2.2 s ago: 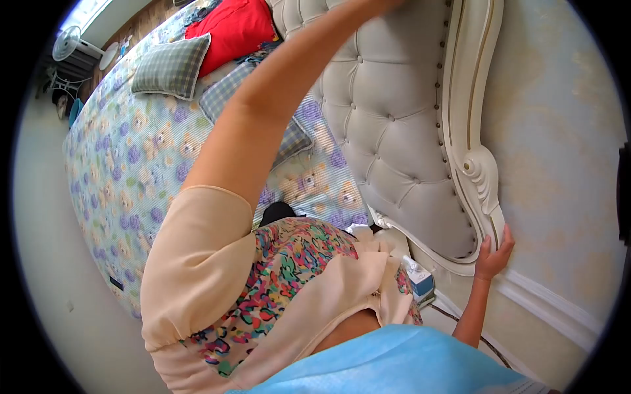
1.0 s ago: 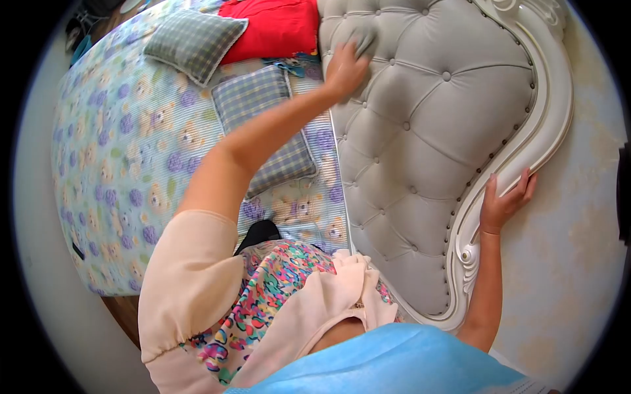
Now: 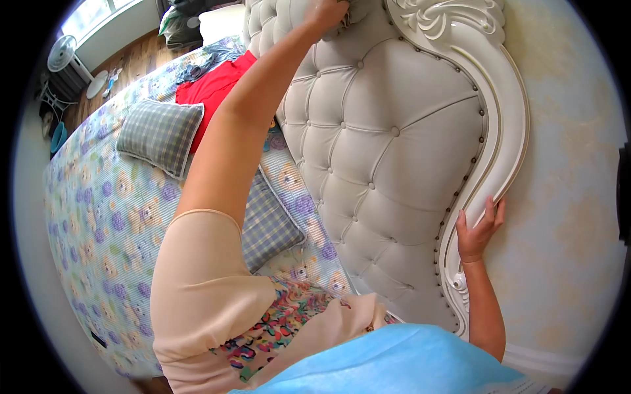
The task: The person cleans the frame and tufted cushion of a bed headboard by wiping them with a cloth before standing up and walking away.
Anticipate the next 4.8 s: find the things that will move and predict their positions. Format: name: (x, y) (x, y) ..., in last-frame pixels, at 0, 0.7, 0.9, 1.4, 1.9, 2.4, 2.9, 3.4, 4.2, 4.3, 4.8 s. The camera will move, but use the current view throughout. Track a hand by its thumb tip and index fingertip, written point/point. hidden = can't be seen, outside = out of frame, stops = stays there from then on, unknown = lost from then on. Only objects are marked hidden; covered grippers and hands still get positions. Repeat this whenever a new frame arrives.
gray cleaning cloth: (347, 14) (299, 40) (299, 13) (311, 14) (374, 79) (368, 25) (384, 55) (438, 84) (394, 183) (394, 195) (415, 250)
left hand: (342, 2)/outside (296, 38)/(291, 35) (292, 2)/outside (319, 2)/outside (359, 105)/(377, 79) (358, 33)/(362, 23) (399, 50)/(398, 44) (453, 107)/(456, 99) (445, 194)/(451, 184) (441, 205)/(448, 193) (413, 266)/(416, 257)
right hand: (464, 211)/(491, 197) (464, 210)/(491, 194) (464, 212)/(491, 196) (464, 211)/(491, 195) (464, 209)/(490, 193) (463, 206)/(489, 191) (463, 206)/(489, 189) (473, 205)/(490, 190) (485, 216)/(499, 204) (487, 219)/(501, 207) (435, 338)/(443, 331)

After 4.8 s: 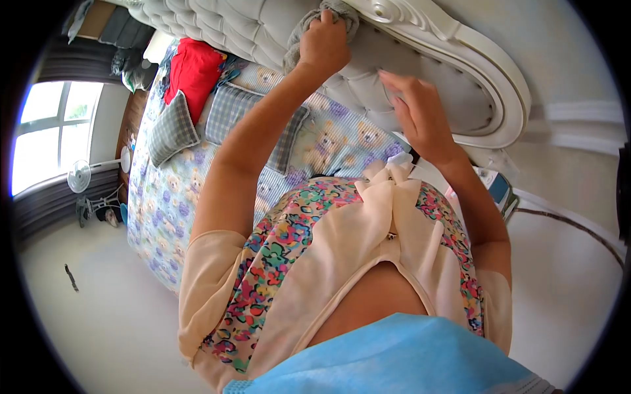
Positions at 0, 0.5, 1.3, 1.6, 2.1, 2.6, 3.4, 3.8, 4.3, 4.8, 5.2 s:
gray cleaning cloth: (320, 28) (407, 69) (438, 108) (436, 115) (391, 123) (348, 154) (419, 161) (431, 159) (437, 168) (458, 180) (453, 163)
left hand: (339, 43)/(335, 33) (413, 82)/(402, 67) (460, 123)/(463, 110) (457, 131)/(461, 122) (403, 137)/(407, 129) (354, 151)/(350, 148) (395, 139)/(410, 141) (424, 141)/(434, 143) (415, 138)/(424, 137) (426, 181)/(437, 155) (421, 159)/(426, 140)
right hand: (397, 98)/(387, 75) (450, 165)/(453, 150) (455, 188)/(461, 178) (451, 197)/(456, 187) (453, 222)/(460, 215) (434, 213)/(439, 205) (457, 168)/(444, 158) (468, 168)/(462, 158) (480, 175)/(475, 163) (483, 174)/(472, 166) (482, 183)/(478, 163)

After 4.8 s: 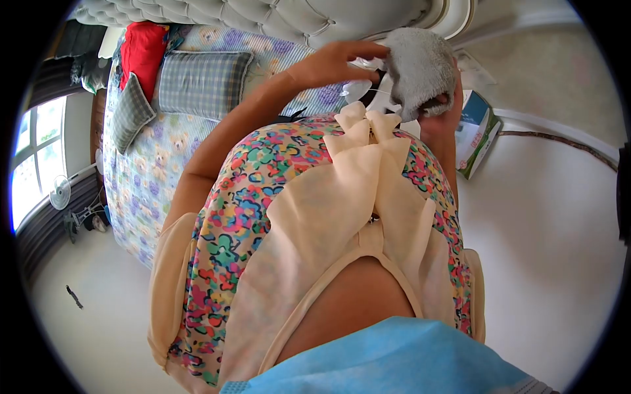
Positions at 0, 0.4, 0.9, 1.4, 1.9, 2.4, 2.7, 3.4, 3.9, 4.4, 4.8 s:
gray cleaning cloth: (419, 71) (406, 48) (365, 57) (371, 41) (373, 44) (387, 62) (376, 71) outside (423, 37) outside (444, 45)
left hand: (373, 77)/(383, 46) (362, 52)/(366, 32) (332, 11)/(329, 10) outside/(357, 11) outside/(382, 13) (317, 17)/(313, 7) (352, 52)/(362, 53) (357, 51)/(360, 42) (283, 84)/(293, 82) (291, 87)/(300, 84) (290, 83)/(300, 81)
right hand: (455, 62)/(435, 50) (452, 66)/(442, 45) (440, 53)/(436, 48) (427, 51)/(421, 49) (412, 46)/(379, 47) (421, 55)/(394, 44) (411, 54)/(392, 46) (413, 10)/outside (423, 57)/(431, 37) outside (441, 52)/(465, 47)

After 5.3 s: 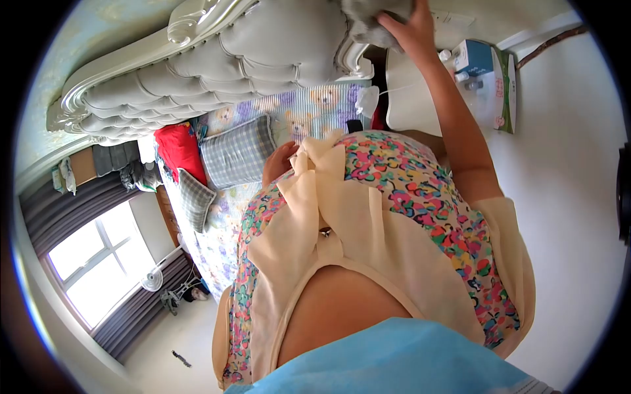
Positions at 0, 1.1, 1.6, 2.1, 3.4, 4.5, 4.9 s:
gray cleaning cloth: (377, 20) (370, 60) (361, 73) (360, 41) (194, 58) (235, 49) (198, 73)
left hand: (289, 151)/(295, 145) (307, 219)/(313, 217) (317, 224)/(323, 223) (325, 208)/(331, 206) (316, 200)/(319, 197) (332, 209)/(334, 206) (327, 202)/(329, 197)
right hand: (384, 14)/outside (360, 51)/(389, 53) (365, 72)/(376, 75) (360, 54)/(357, 23) (206, 50)/(180, 50) (234, 60)/(226, 63) (197, 59)/(182, 76)

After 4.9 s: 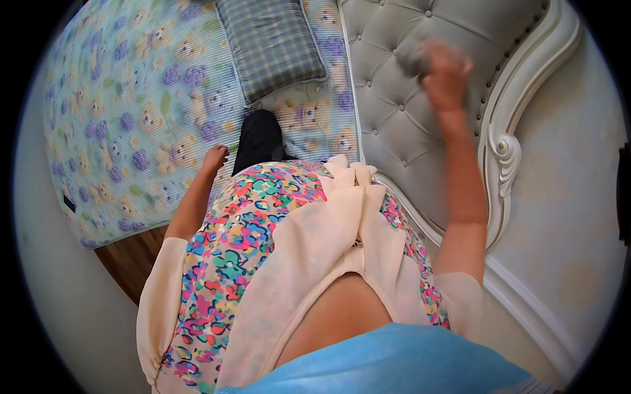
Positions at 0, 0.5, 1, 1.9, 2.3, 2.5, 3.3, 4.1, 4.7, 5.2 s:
gray cleaning cloth: (422, 61) (514, 1) (384, 96) (412, 96) (387, 181) (411, 147) (392, 152) (428, 109) (412, 112) (381, 144)
left hand: (224, 149)/(228, 148) (219, 159)/(222, 159) (214, 173)/(218, 171) (213, 153)/(216, 153) (204, 170)/(207, 170) (210, 154)/(214, 154) (212, 155)/(214, 157) (211, 156)/(213, 157) (212, 154)/(215, 155) (218, 147)/(221, 147)
right hand: (436, 67)/(426, 47) outside (378, 97)/(375, 90) (402, 92)/(401, 81) (378, 183)/(378, 180) (414, 156)/(413, 139) (391, 160)/(388, 145) (426, 127)/(424, 103) (418, 125)/(413, 107) (379, 147)/(374, 138)

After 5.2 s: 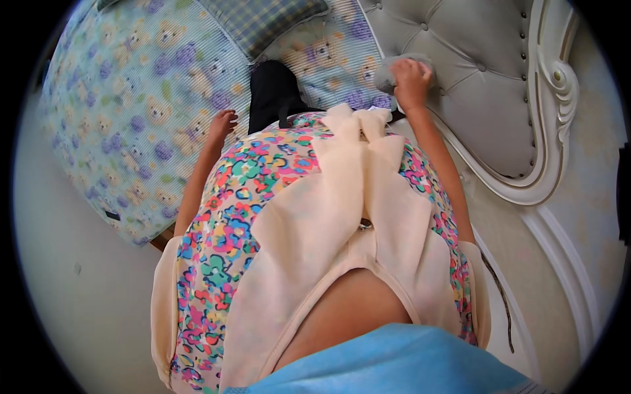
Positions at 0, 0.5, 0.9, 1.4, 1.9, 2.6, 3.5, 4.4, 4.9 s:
gray cleaning cloth: (402, 73) (405, 94) (435, 53) (426, 79) (468, 170) (511, 183) (417, 52) (431, 47) (401, 59)
left hand: (230, 112)/(234, 110) (225, 83)/(230, 80) (249, 82)/(251, 82) (256, 19)/(253, 3) (265, 14)/outside (261, 16)/outside (275, 7)/(267, 3) outside outside
right hand: (401, 76)/(392, 67) (398, 90)/(397, 84) (419, 61)/(418, 49) (419, 82)/(420, 69) (455, 170)/(470, 167) (503, 174)/(523, 182) (407, 66)/(427, 56) (426, 62)/(449, 52) (398, 71)/(416, 60)

